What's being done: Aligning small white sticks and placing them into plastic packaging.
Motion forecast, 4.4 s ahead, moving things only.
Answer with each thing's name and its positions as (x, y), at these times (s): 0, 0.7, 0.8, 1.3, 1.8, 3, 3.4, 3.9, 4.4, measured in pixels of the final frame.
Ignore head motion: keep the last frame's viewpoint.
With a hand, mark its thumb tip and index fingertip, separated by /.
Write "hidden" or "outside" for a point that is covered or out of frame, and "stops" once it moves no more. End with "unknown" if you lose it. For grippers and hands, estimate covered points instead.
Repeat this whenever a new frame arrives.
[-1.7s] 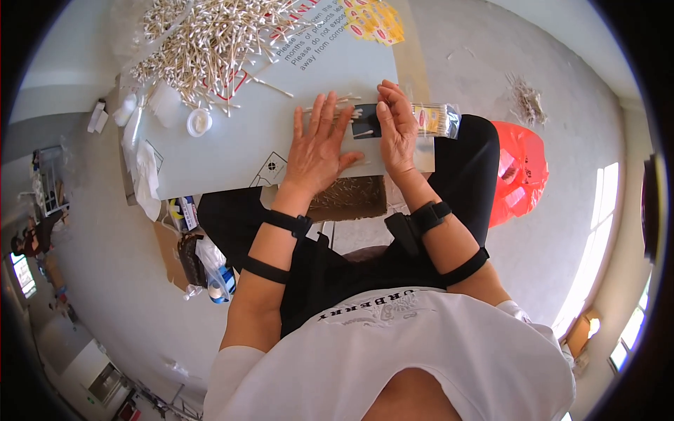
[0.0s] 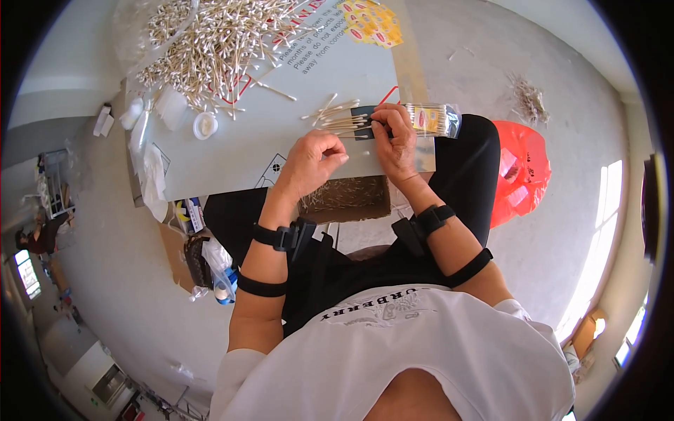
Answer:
bunch of cotton swabs: (343, 121) (344, 118) (346, 121) (347, 114) (347, 118) (356, 120) stops
left hand: (332, 143)/(329, 141) (350, 125)/(344, 103) (356, 138)/(346, 102) (319, 100)/(306, 79) (316, 98)/(312, 80) (372, 152)/(358, 105) (369, 151)/(358, 103) (376, 151)/(358, 103) (373, 147)/(359, 103)
right hand: (375, 123)/(376, 119) (377, 117)/(375, 103) (378, 114)/(375, 98) (370, 98)/(367, 84) (370, 91)/(365, 78) (378, 120)/(373, 113) (374, 123)/(372, 119) (373, 115)/(375, 114) (379, 104)/(378, 105)

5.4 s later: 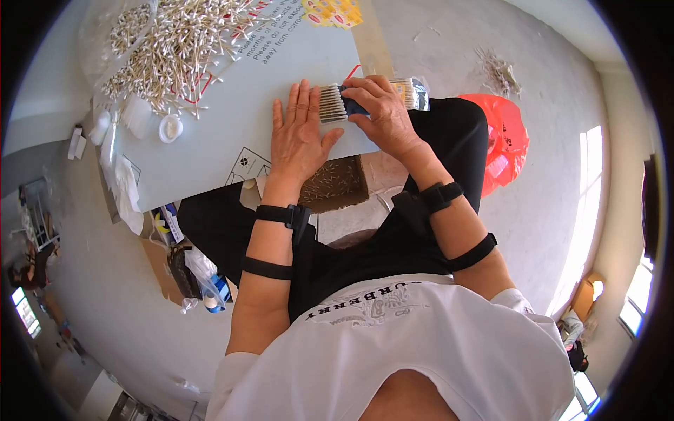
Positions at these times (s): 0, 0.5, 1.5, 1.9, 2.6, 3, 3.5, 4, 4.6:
bunch of cotton swabs: (329, 103) (331, 103) (366, 98) (359, 99) (369, 96) hidden hidden hidden hidden
clear plastic swab packet with yellow label: (404, 94) (404, 94) (395, 96) (390, 95) (400, 92) (400, 93) (398, 94) stops
left hand: (337, 126)/(315, 86) (335, 126)/(316, 87) (375, 119)/(360, 80) (352, 86)/(335, 65) (360, 78)/(352, 63) (359, 80)/(350, 64) (364, 76)/(351, 60) (348, 87)/(343, 84) (347, 65)/(354, 76)
right hand: (354, 118)/(346, 91) (350, 114)/(340, 87) (385, 97)/(384, 73) (406, 74)/(392, 74) (408, 75)/(394, 73) (397, 109)/(389, 78) (376, 112)/(369, 81) (376, 120)/(373, 83) (376, 119)/(371, 86)

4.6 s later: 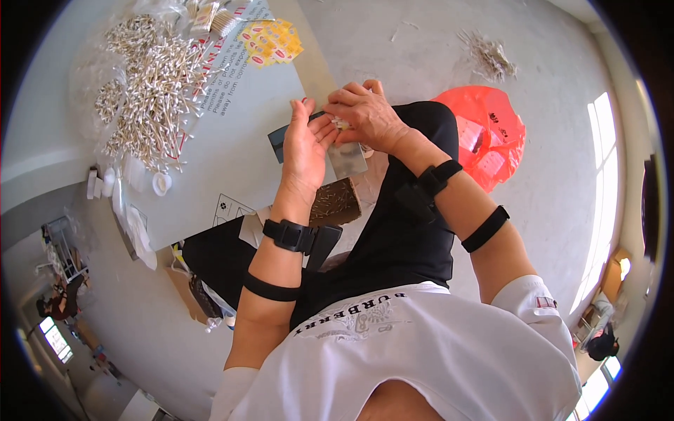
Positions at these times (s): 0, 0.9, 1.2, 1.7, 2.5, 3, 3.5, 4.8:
clear plastic swab packet with yellow label: (341, 123) (351, 117) (354, 116) (354, 114) (351, 121) (345, 119) (382, 102) (307, 149)
left hand: (289, 103)/(312, 105) (311, 127)/(310, 119) (316, 127)/(309, 116) (321, 121)/(319, 112) (315, 119)/(318, 112) (319, 108)/(326, 105) (357, 103)/(358, 89) (299, 149)/(298, 148)
right hand: (340, 144)/(327, 112) (364, 91)/(353, 94) (371, 89)/(358, 99) (356, 99)/(357, 104) (351, 133)/(338, 108) (346, 137)/(332, 108) (389, 108)/(375, 85) (314, 150)/(314, 145)

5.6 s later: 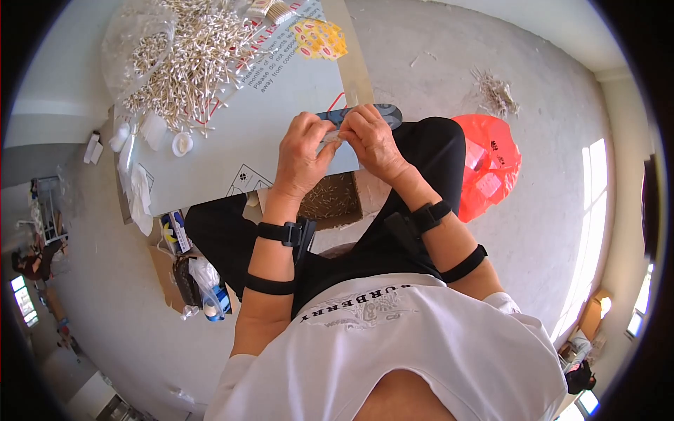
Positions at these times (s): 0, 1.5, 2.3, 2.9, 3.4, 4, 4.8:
clear plastic swab packet with yellow label: (334, 137) (340, 132) (341, 135) (341, 131) (335, 131) (316, 125) (318, 146)
left hand: (329, 137)/(323, 137) (335, 136)/(324, 136) (323, 137)/(324, 134) (315, 135)/(311, 129) (325, 129)/(324, 129) (301, 133)/(300, 132) (333, 179)/(328, 139)
right hand: (343, 134)/(347, 130) (352, 132)/(358, 128) (354, 131)/(356, 127) (360, 126)/(364, 125) (347, 129)/(348, 124) (379, 132)/(379, 127) (355, 154)/(356, 153)

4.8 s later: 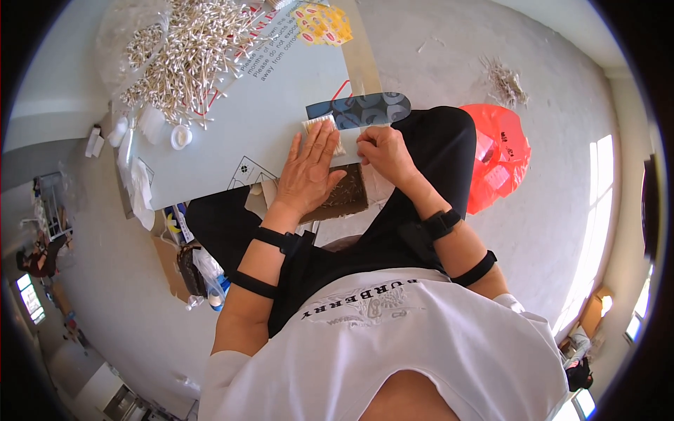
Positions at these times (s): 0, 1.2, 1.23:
left hand: (338, 170)/(333, 129) (338, 152)/(323, 134) (339, 153)/(323, 134)
right hand: (362, 144)/(362, 142) (324, 151)/(325, 135) (324, 151)/(325, 136)

